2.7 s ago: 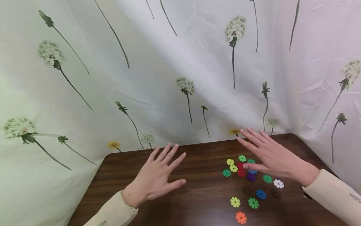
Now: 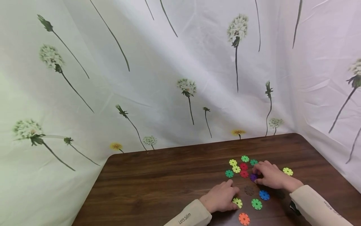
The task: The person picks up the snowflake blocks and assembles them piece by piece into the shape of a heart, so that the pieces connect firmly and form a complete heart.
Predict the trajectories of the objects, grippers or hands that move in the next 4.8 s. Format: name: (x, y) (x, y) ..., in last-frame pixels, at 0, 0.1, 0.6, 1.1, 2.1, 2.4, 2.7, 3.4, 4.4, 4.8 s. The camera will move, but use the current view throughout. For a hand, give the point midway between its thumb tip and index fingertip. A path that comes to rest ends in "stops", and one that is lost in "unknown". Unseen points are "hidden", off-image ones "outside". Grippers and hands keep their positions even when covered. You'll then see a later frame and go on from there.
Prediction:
yellow snowflake block: (237, 203) (238, 203) (229, 198) (207, 178) (199, 159) (200, 158) stops
purple snowflake block: (254, 178) (254, 178) (253, 175) (243, 162) (218, 152) (215, 154) (213, 156) (211, 157) stops
left hand: (231, 203) (231, 203) (223, 198) (200, 178) (192, 161) (194, 160) stops
right hand: (246, 178) (246, 179) (245, 175) (236, 162) (213, 151) (209, 152) (208, 155) (205, 156) (204, 157) (203, 159)

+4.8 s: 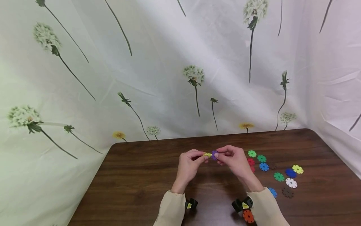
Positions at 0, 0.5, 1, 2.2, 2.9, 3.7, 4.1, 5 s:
yellow snowflake block: (208, 154) (208, 155) (206, 152) (202, 150) stops
purple snowflake block: (215, 155) (214, 156) (213, 154) (210, 151) (209, 151) (209, 151) (209, 151) (207, 157)
green snowflake block: (234, 169) (234, 169) (234, 169) (234, 169) (234, 169) (234, 169) (232, 168) (226, 150)
left hand: (201, 155) (201, 156) (200, 153) (197, 151) stops
right hand: (208, 153) (208, 154) (205, 151) (228, 167) (229, 170) (231, 170) (229, 170) (222, 152)

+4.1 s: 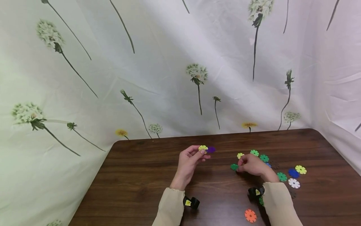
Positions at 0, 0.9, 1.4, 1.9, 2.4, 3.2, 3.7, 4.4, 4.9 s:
yellow snowflake block: (203, 149) (205, 150) (208, 151) (210, 152) (212, 153) (211, 153) (212, 155) (215, 157) (217, 162)
purple snowflake block: (211, 150) (209, 156) (210, 158) (212, 159) (214, 159) (212, 159) (210, 157) (216, 163) (223, 165)
green snowflake block: (235, 167) (229, 150) (224, 148) (220, 149) (219, 151) (218, 151) (217, 153) stops
left hand: (197, 150) (197, 148) (200, 148) (202, 150) (204, 151) (204, 153) (203, 154) (206, 155) (211, 161)
right hand: (231, 169) (224, 151) (219, 148) (216, 149) (214, 149) (213, 150) stops

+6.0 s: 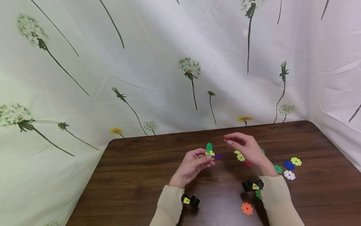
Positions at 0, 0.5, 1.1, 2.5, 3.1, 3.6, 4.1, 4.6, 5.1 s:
yellow snowflake block: (210, 154) (204, 150) (201, 148) (201, 147) stops
purple snowflake block: (218, 156) (212, 149) (209, 147) stops
green snowflake block: (209, 148) (201, 145) (197, 144) (197, 143) stops
green snowflake block: (262, 151) (262, 151) (262, 151) (260, 151) (249, 137) (235, 136) (223, 138) (216, 141) (213, 142)
left hand: (203, 156) (199, 151) (197, 149) stops
right hand: (219, 140) (248, 135) (254, 148) (253, 150) (245, 136) (231, 136) (220, 137) (211, 140) (209, 141)

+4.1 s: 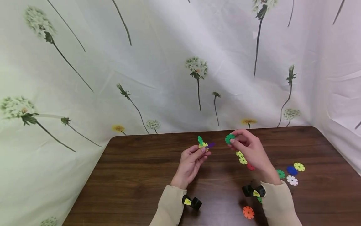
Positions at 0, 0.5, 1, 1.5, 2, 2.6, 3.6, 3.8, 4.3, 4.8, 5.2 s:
green snowflake block: (230, 140) (223, 142) (220, 143) (219, 144) (218, 145) (219, 145) (219, 145) (220, 145) (221, 143) (217, 140) (216, 139)
left hand: (198, 147) (198, 148) (199, 147) (199, 148) (199, 148) (201, 149) (205, 150) (205, 151) (205, 151) (203, 149) (201, 149)
right hand: (224, 139) (216, 141) (213, 142) (212, 142) (211, 144) (213, 145) (213, 143) (213, 143) (218, 139) (245, 134) (240, 155)

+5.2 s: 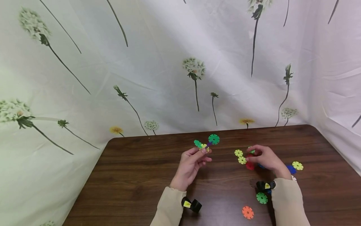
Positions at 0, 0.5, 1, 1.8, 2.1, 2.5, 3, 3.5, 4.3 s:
green snowflake block: (198, 144) (197, 144) (198, 144) (197, 143) (195, 144) (194, 145) (196, 145) (198, 147) (197, 151)
yellow snowflake block: (242, 160) (242, 160) (242, 160) (243, 159) (240, 152) (231, 144) (221, 145) (219, 145) (216, 145)
right hand: (239, 155) (236, 160) (235, 161) (237, 159) (234, 152) (225, 144) (215, 145) (213, 146) (210, 147)

